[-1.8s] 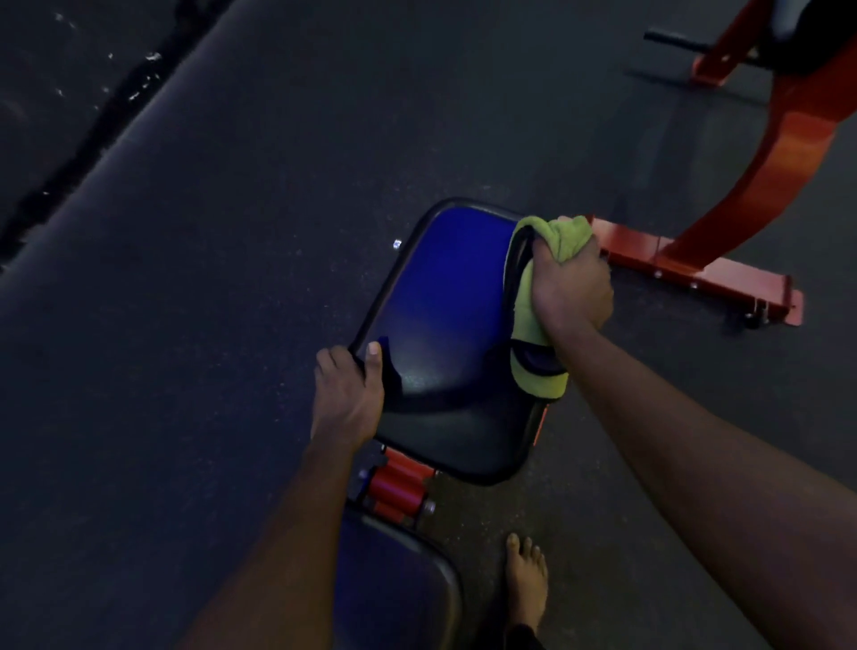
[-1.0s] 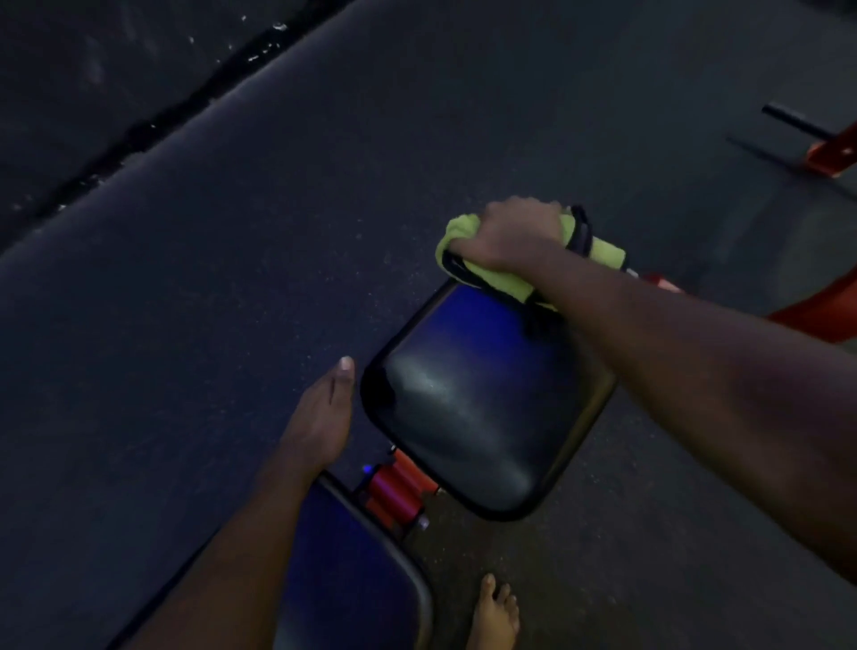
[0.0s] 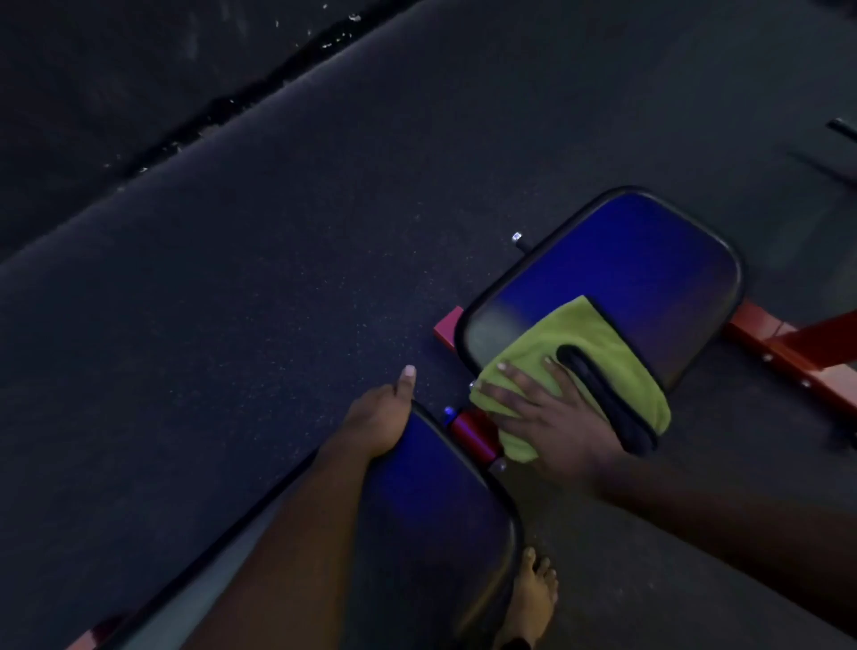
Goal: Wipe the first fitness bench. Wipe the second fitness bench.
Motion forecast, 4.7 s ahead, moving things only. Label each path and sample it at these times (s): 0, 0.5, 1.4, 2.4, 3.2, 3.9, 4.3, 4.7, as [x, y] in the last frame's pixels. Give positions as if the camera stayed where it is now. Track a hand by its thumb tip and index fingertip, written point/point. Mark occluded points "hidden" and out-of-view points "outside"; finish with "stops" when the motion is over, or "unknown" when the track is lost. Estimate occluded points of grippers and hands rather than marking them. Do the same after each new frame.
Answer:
yellow-green cleaning cloth with black trim: [573, 378] [605, 316] [831, 410] hidden outside outside outside outside
left hand: [413, 366]/[409, 402] [417, 374]/[408, 403] [558, 169]/[535, 215] unknown
right hand: [535, 452]/[494, 415] [523, 328]/[541, 269] [851, 356]/outside unknown

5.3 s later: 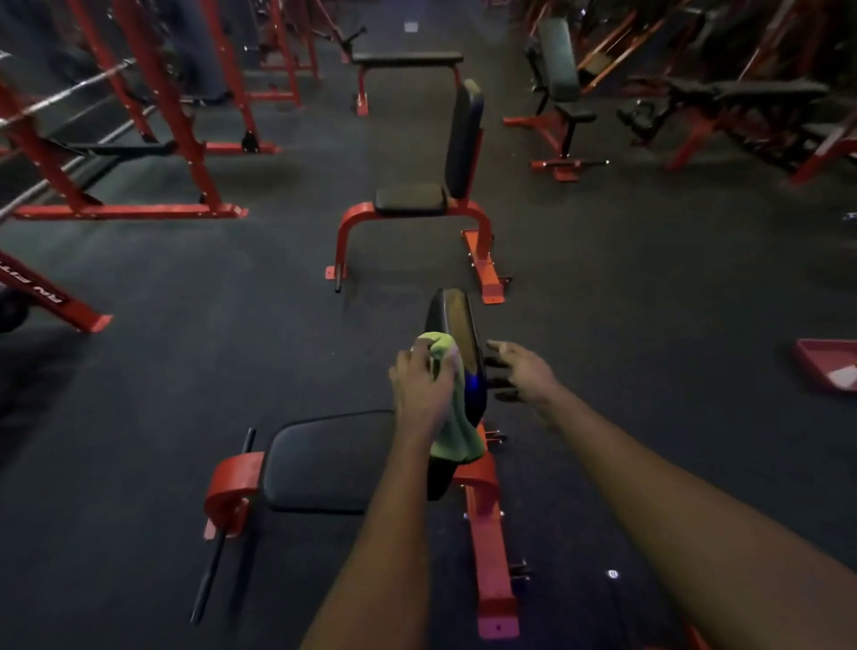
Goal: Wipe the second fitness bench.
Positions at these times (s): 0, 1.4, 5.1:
yellow-green cleaning cloth with black trim: [449, 399] [420, 359] hidden
left hand: [459, 351]/[446, 351] [432, 370]/[442, 350] unknown
right hand: [502, 347]/[487, 347] [480, 325]/[472, 315] [469, 323]/[468, 337]

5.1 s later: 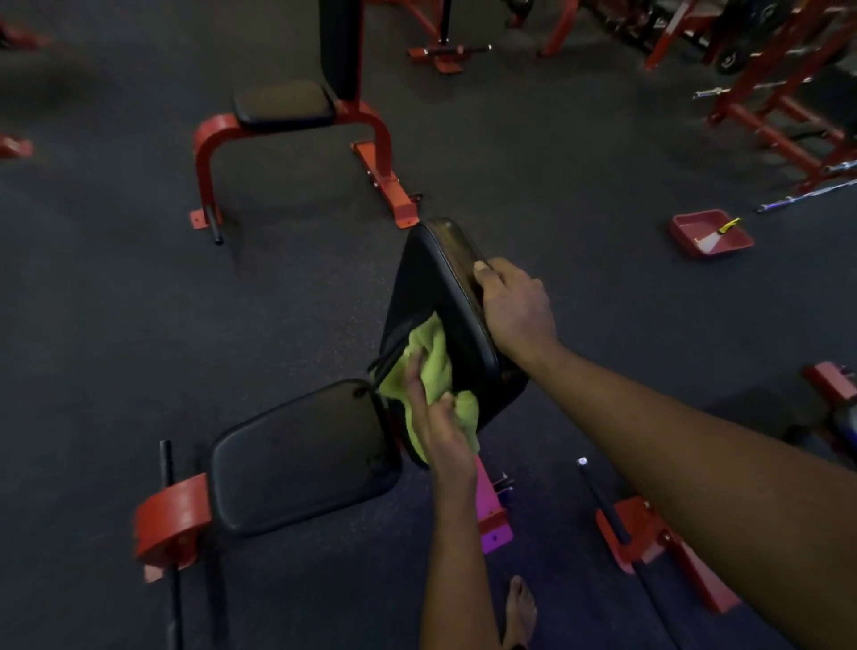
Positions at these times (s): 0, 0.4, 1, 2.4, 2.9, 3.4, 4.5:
yellow-green cleaning cloth with black trim: hidden [399, 310] [380, 369] hidden hidden [403, 359] [464, 227]
right hand: [482, 262]/[475, 280] [479, 258]/[480, 276] [474, 256]/[476, 282] [474, 258]/[478, 282] [472, 257]/[477, 285] [499, 244]/[476, 278] [537, 266]/[489, 298]

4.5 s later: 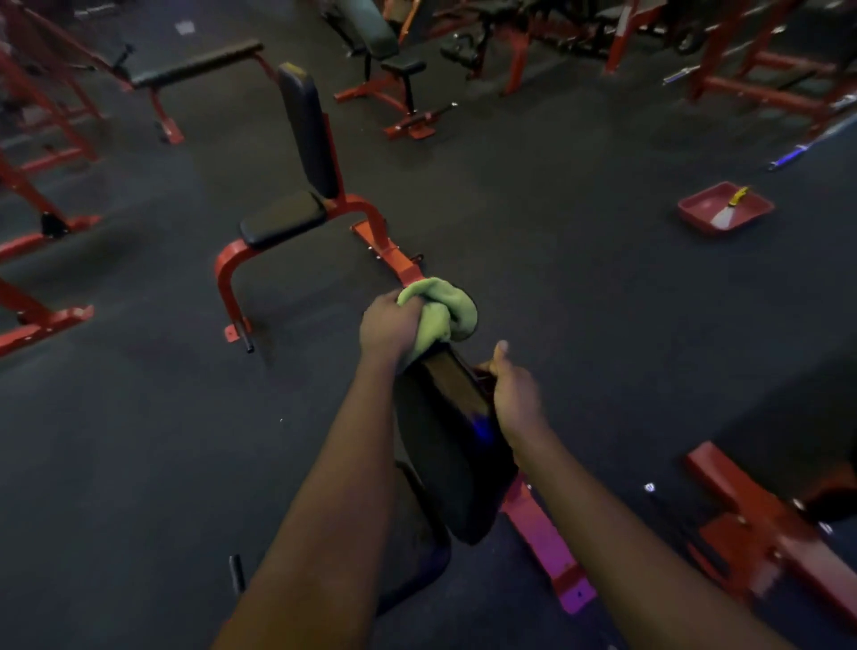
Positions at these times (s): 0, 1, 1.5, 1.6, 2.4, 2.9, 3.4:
yellow-green cleaning cloth with black trim: [434, 315] hidden hidden hidden [367, 621] outside outside
right hand: [502, 342]/[468, 378] [486, 352]/[495, 408] [481, 355]/[481, 402] [480, 356]/[481, 401] outside/[410, 588] outside outside

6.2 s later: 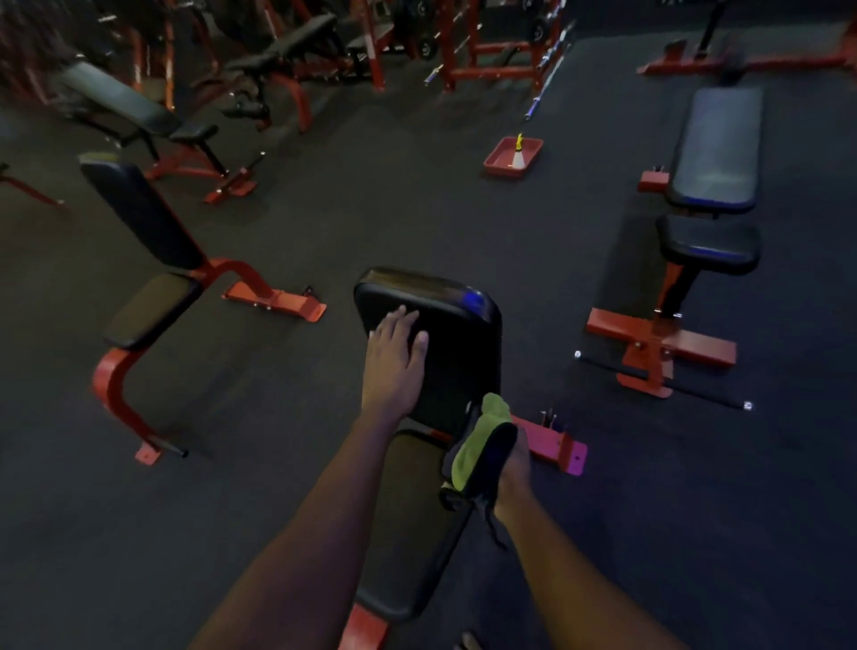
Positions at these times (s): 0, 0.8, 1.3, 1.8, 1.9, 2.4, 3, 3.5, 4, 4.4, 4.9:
yellow-green cleaning cloth with black trim: [481, 453] [419, 606] [422, 590] [411, 576] [384, 553] [375, 542] [388, 538] [384, 530] [389, 503] [437, 467] [422, 453]
left hand: [421, 334]/[417, 315] outside [337, 614]/[345, 622] [335, 616]/[337, 622] [334, 616]/[337, 622] [335, 620]/[336, 623] [336, 620]/[336, 621] [337, 620]/[337, 624] [336, 620]/[335, 622] [335, 615]/[331, 619] [332, 613]/[328, 619]
right hand: [500, 424]/[486, 415] [405, 591]/[382, 563] [390, 645]/[366, 599] [375, 632]/[352, 595] [347, 612]/[327, 585] [335, 590]/[320, 572] [357, 582]/[339, 571] [353, 571]/[336, 561] [357, 541]/[343, 530] [403, 485]/[391, 467] [388, 470]/[378, 455]

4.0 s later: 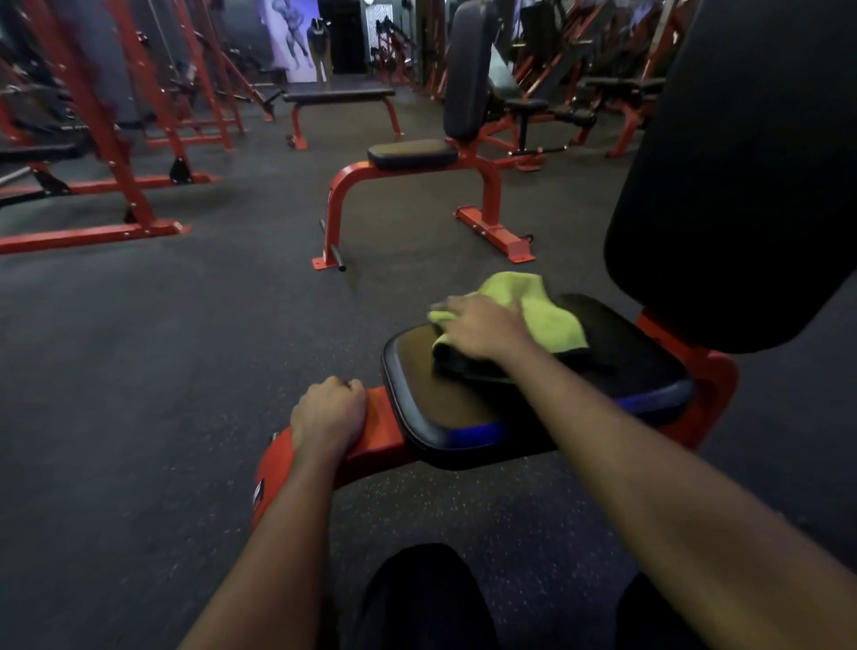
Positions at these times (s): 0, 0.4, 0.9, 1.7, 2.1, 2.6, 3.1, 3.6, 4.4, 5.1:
yellow-green cleaning cloth with black trim: [513, 326] [614, 339] [598, 319] [650, 371] [641, 345] [539, 307] [513, 308] [455, 327] [474, 407] [564, 441]
left hand: [349, 383]/[343, 398] [352, 382]/[342, 395] [350, 381]/[339, 394] [353, 381]/[345, 398] [354, 379]/[344, 394] [352, 379]/[344, 397] [340, 377]/[339, 395] [313, 380]/[319, 403] [320, 394]/[321, 412] [317, 395]/[316, 407]
right hand: [444, 321]/[437, 310] [551, 315]/[548, 296] [540, 296]/[536, 285] [608, 334]/[615, 314] [586, 315]/[589, 310] [508, 291]/[504, 301] [474, 293]/[476, 305] [394, 344]/[385, 336] [381, 432]/[375, 395] [478, 419]/[489, 391]

